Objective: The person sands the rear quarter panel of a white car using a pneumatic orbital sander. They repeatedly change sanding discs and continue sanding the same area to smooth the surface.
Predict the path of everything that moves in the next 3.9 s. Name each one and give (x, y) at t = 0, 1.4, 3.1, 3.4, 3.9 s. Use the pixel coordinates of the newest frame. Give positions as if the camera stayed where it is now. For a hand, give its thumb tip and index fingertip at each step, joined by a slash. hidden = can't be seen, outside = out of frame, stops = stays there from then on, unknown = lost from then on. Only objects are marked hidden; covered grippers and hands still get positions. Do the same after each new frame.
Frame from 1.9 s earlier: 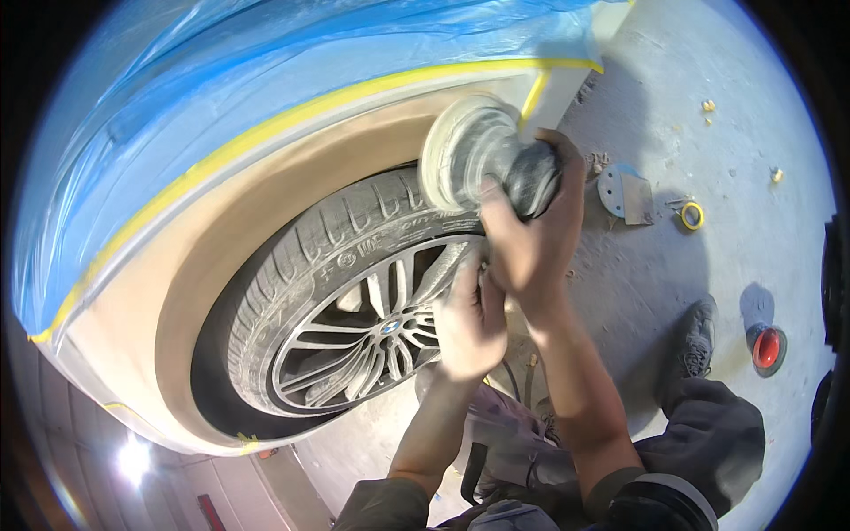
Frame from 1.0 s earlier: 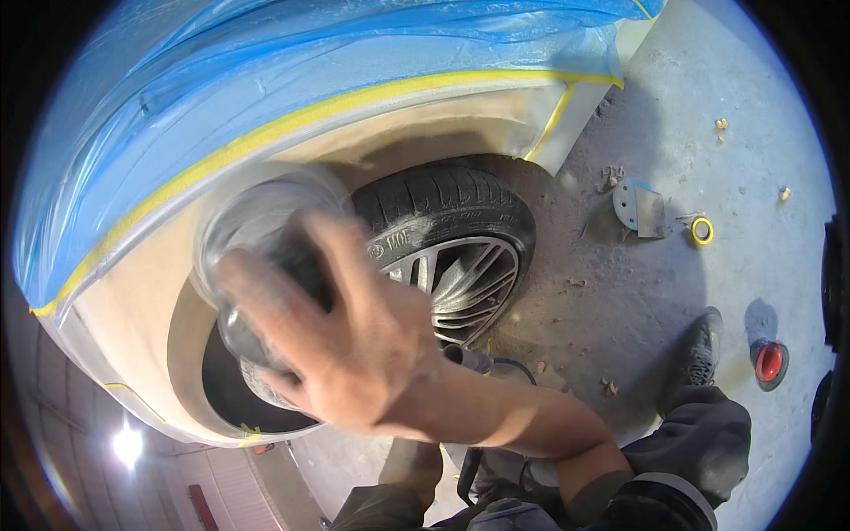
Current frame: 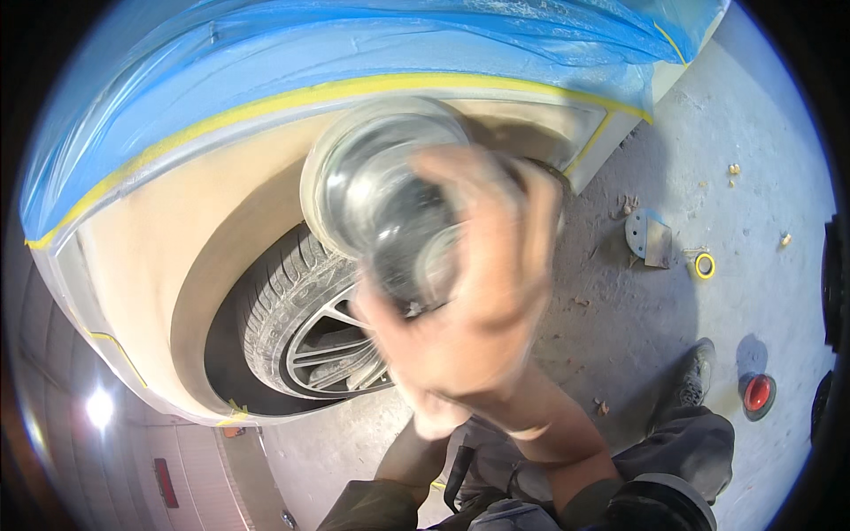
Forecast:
pneumatic orbital sander: (398, 212) (691, 207) (660, 147) (573, 78) (513, 125)
left hand: (440, 338)/(444, 315) (390, 213)/(301, 136) (179, 320)/(126, 301) (196, 387)/(169, 386) (300, 245)/(236, 221)
right hand: (360, 256)/(417, 133) (687, 216)/(715, 208) (657, 159)/(706, 129) (574, 104)/(628, 19) (486, 180)/(561, 25)

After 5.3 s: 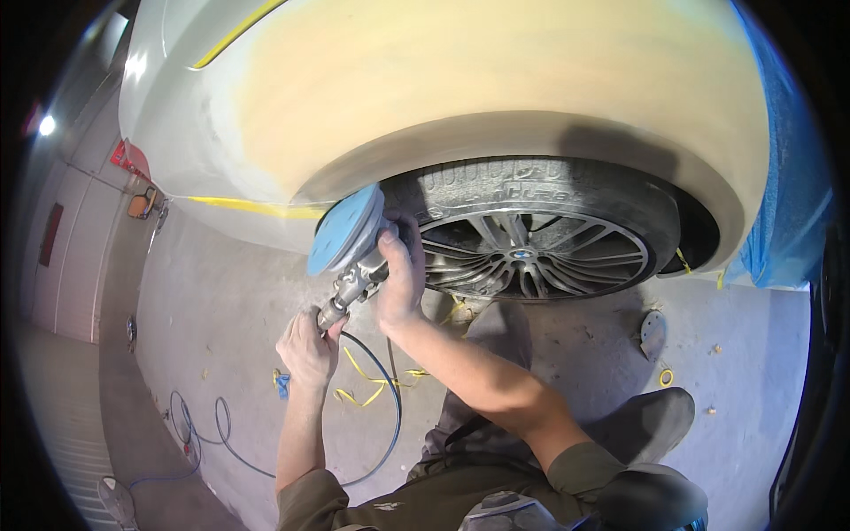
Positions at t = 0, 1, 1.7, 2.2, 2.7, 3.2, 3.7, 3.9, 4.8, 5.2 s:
pneumatic orbital sander: (361, 246) (423, 211) (702, 349) (729, 334) (230, 401) (215, 340) (207, 344) (193, 353) (664, 446) (688, 510)
left hand: (349, 316)/(317, 311) (369, 304)/(324, 292) (520, 460)/(507, 482) (647, 408)/(658, 363) (215, 441)/(174, 427) (231, 414)/(212, 407) (225, 423)/(204, 415) (208, 431)/(184, 420) (588, 473)/(617, 447) unknown
right hand: (384, 230)/(383, 217) (470, 204)/(450, 191) (716, 314)/(699, 281) (719, 308)/(723, 272) (299, 402)/(230, 358) (214, 332)/(224, 318) (205, 333)/(216, 320) (208, 342)/(197, 334) (674, 437)/(678, 408) (689, 529)/(699, 508)

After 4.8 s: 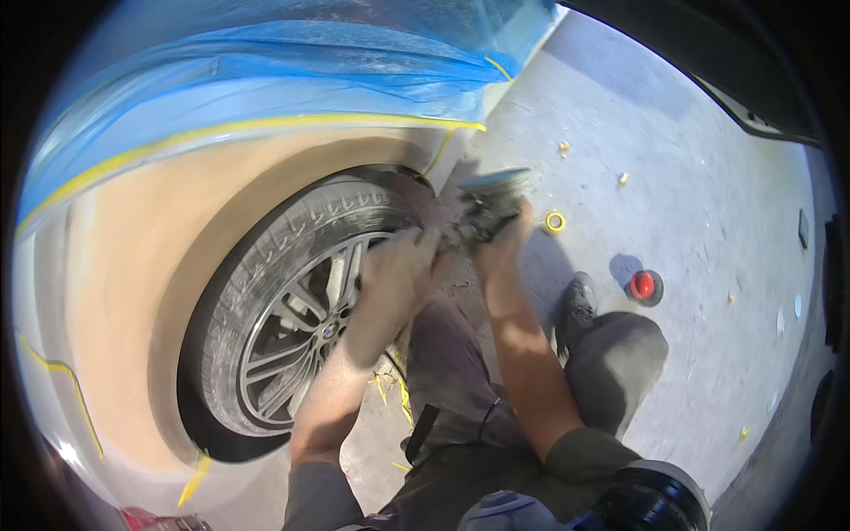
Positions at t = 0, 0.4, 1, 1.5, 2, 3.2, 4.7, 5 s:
pneumatic orbital sander: (491, 202) (582, 195) (600, 165) (583, 168) (582, 170) (555, 169) (577, 233) (577, 233)
white rear car door: (730, 60) (730, 60) (730, 60) (730, 60) (730, 60) (730, 60) (694, 3) (684, 4)
left hand: (443, 257)/(431, 230) (183, 312)/(116, 301) (151, 281)/(87, 275) (358, 184)/(356, 126) (385, 181)/(394, 129) (168, 150)/(99, 149) (228, 202)/(215, 138) (232, 198)/(219, 132)
right hand: (519, 196)/(490, 185) (611, 195)/(585, 182) (628, 157)/(623, 151) (594, 160)/(587, 164) (592, 166)/(592, 169) (559, 163)/(563, 165) unknown

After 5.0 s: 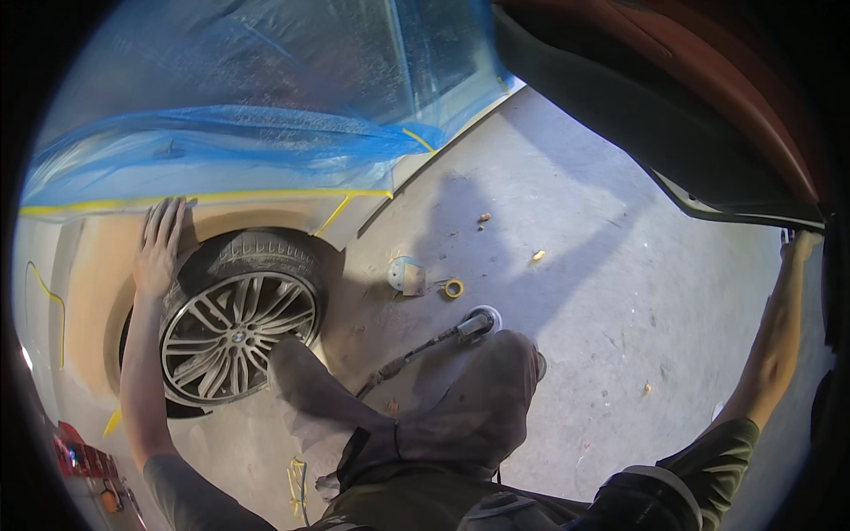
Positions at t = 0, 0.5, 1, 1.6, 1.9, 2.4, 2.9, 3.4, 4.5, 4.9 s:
white rear car door: (677, 100) (670, 92) (654, 18) outside (343, 41) (302, 99) stops
black round applicator with red knob: (517, 376) (517, 376) (517, 376) (517, 376) (517, 376) (517, 376) (517, 376) (517, 376) (604, 346) (596, 341)
left hand: (187, 244)/(180, 200) (190, 242)/(186, 196) (200, 221)/(202, 193) (118, 291)/(102, 279) (113, 288)/(85, 279) (114, 260)/(87, 241) (118, 119)/(111, 89) (306, 481)/(400, 487) (482, 340)/(473, 283) (487, 349)/(469, 345)
right hand: (808, 220)/(810, 222) (814, 246)/(807, 236) (733, 275)/(735, 272) (285, 203)/(302, 208) (294, 210)/(314, 207) (424, 337)/(433, 333) (437, 338)/(445, 331) (559, 360)/(574, 351) (590, 355)/(624, 342) (588, 337)/(604, 326)

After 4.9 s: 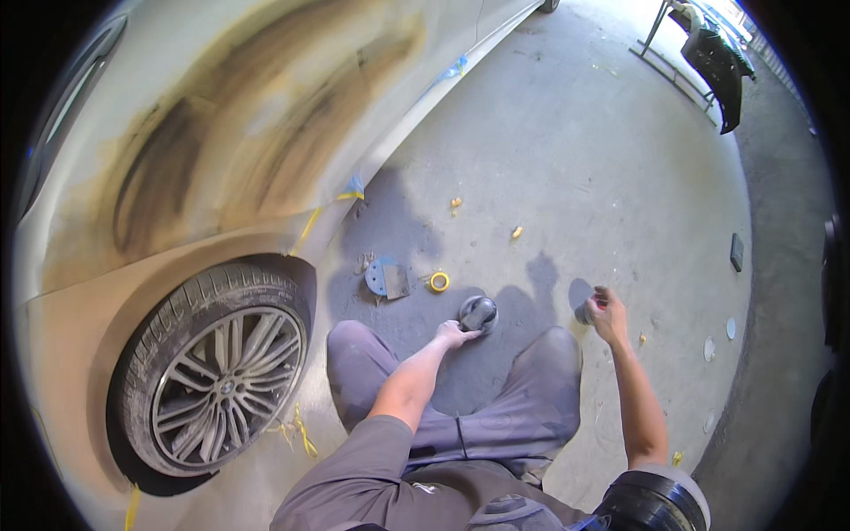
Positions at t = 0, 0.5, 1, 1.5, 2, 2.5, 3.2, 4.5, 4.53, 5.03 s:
pneumatic orbital sander: (478, 315) (546, 77) (473, 29) outside outside outside (348, 6) (350, 33) (337, 34) (329, 48)
left hand: (482, 333)/(461, 333) (529, 154)/(513, 144) (485, 100)/(469, 86) (426, 45)/(409, 36) (387, 27)/(377, 31) (376, 73)/(361, 76) (389, 71)/(373, 72) (352, 94)/(352, 99) (342, 101)/(344, 103) (333, 121)/(328, 110)
right hand: (585, 302)/(596, 288) (521, 111)/(597, 93) (470, 28)/(507, 13) outside outside (359, 6)/outside (354, 16)/outside (335, 31)/(361, 9) (321, 35)/(345, 6) (308, 55)/(333, 26)

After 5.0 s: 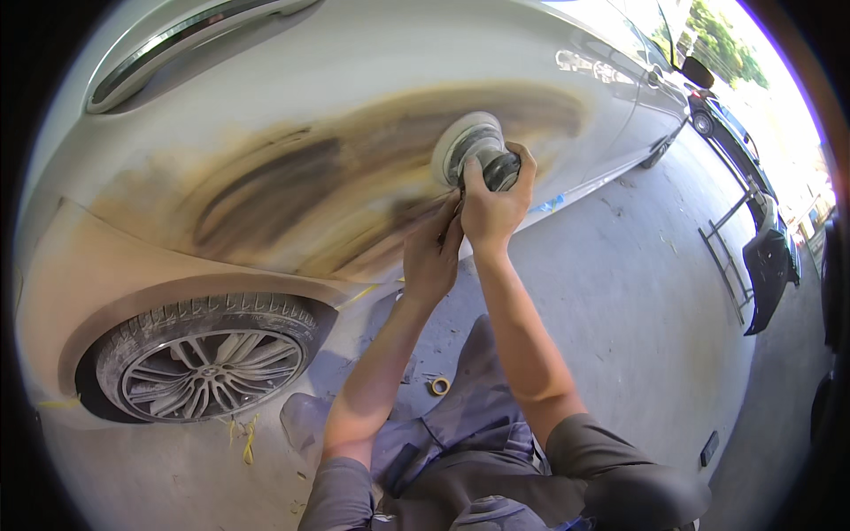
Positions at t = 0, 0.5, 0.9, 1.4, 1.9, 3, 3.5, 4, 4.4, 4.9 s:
pneumatic orbital sander: (481, 157) (412, 190) (258, 189) (241, 194) (259, 177) (566, 131) (316, 242) (430, 221) (506, 194) (391, 233)
left hand: (448, 227)/(445, 209) (424, 259)/(420, 245) (394, 254)/(354, 234) (364, 261)/(344, 248) (381, 252)/(363, 239) (168, 17)/(158, 19) (160, 13)/(150, 15) unknown
right hand: (464, 157)/(498, 141) (390, 204)/(414, 168) (261, 255)/(220, 216) (249, 268)/(204, 238) (268, 246)/(226, 204) (558, 122)/(578, 118) (319, 281)/(303, 263) (419, 238)/(444, 223) (491, 196)/(515, 189) (386, 256)/(394, 238)

